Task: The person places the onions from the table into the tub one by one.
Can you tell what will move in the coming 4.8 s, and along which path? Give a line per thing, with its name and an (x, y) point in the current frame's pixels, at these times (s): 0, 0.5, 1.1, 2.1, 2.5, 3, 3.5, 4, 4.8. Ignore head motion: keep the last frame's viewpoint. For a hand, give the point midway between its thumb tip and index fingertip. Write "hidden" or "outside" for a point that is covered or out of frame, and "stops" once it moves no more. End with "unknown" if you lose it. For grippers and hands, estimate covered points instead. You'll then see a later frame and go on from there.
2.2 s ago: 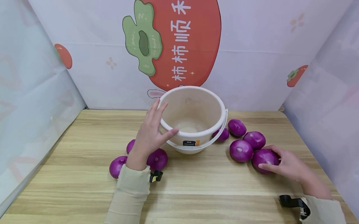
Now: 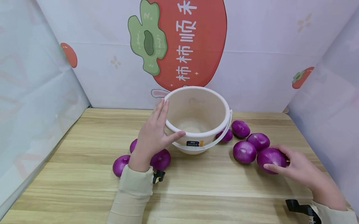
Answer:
large purple onion: (271, 160) (268, 158) (265, 156) (259, 151) (255, 147) (249, 144) (242, 138) (235, 138) (226, 128)
right hand: (269, 158) (265, 157) (262, 154) (255, 148) (250, 146) (245, 142) (236, 137) (230, 138) (222, 129)

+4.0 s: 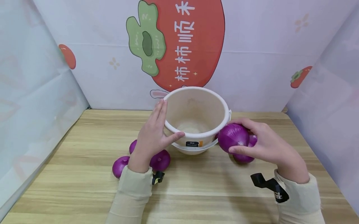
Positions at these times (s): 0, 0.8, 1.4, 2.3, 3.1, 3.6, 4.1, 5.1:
large purple onion: (233, 138) (225, 129) (214, 122) (206, 119) (189, 132) stops
right hand: (229, 138) (221, 129) (213, 120) (202, 118) (200, 121) (200, 122) (197, 124) (202, 133)

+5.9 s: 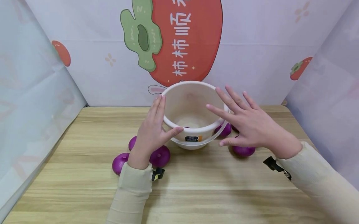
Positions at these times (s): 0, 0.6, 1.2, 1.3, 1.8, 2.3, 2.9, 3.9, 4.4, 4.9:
right hand: (215, 126) (225, 130) unknown

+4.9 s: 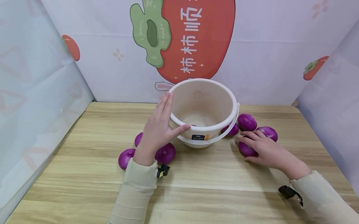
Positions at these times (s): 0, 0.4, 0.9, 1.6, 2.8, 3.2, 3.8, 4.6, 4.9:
purple onion: (250, 147) (250, 146) (249, 146) (248, 145) (250, 144) (249, 143) (250, 142) (254, 139) (256, 138)
right hand: (241, 150) (242, 151) (241, 150) (240, 149) (242, 147) (242, 145) (242, 144) (245, 141) (247, 140)

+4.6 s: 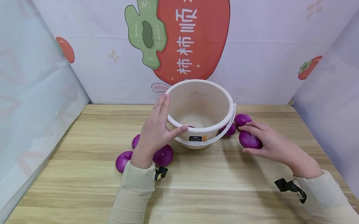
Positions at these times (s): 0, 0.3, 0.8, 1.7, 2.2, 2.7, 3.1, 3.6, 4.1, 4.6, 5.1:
purple onion: (251, 139) (252, 138) (256, 137) (264, 131) (267, 128) (264, 124) (263, 122) (256, 120) (252, 118) (244, 116) (238, 114)
right hand: (242, 142) (244, 140) (247, 138) (255, 133) (257, 129) (254, 125) (253, 122) (248, 120) (243, 119) (236, 117) (227, 115)

